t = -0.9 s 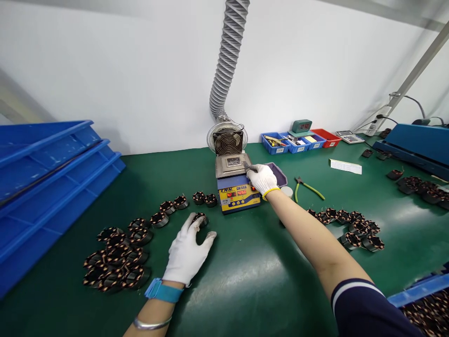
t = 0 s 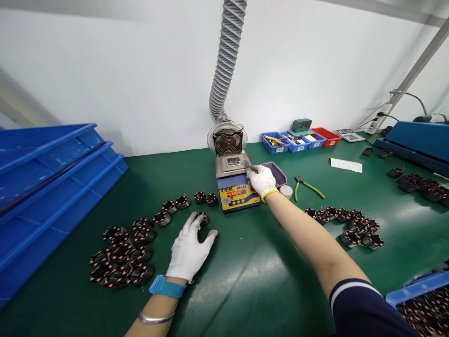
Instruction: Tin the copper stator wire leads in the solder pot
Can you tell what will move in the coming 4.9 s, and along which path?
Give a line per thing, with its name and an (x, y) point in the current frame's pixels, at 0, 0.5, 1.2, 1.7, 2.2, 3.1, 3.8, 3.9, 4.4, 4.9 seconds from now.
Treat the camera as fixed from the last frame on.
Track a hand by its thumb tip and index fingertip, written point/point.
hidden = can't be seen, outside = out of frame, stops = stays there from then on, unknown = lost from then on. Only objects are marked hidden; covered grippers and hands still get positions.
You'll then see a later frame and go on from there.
copper-wound stator: (203, 220) (201, 227) (217, 234) (225, 240) (229, 234) (229, 229) (230, 228) (230, 231) (231, 233) (236, 167)
flat metal scraper: (252, 168) (243, 170) (240, 178) stops
left hand: (212, 227)/(204, 215) (210, 225)/(202, 225) (228, 237)/(218, 230) (235, 244)/(228, 222) (224, 244)/(222, 252) (232, 244)/(234, 233) (203, 233)/(202, 238) (225, 240)/(222, 247) (223, 242)/(221, 247) (220, 233)/(220, 235)
right hand: (247, 170)/(246, 169) (248, 177)/(246, 171) (236, 224)/(234, 212) (226, 246)/(224, 230) (232, 238)/(233, 220) (234, 228)/(231, 219) (232, 233)/(233, 217) (231, 235)/(233, 219) (231, 238)/(233, 219) (237, 174)/(235, 160)

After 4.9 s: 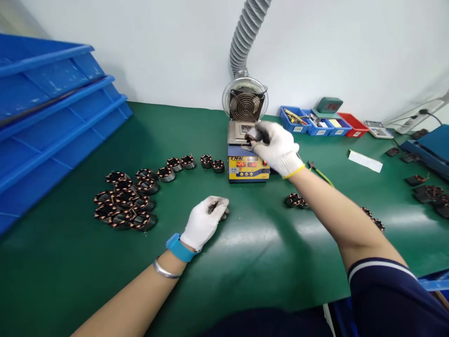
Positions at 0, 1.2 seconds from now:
copper-wound stator: (253, 136) (229, 152)
left hand: (226, 201)/(224, 203) (224, 200)/(218, 185)
right hand: (253, 144)/(254, 127) (228, 159)/(232, 144)

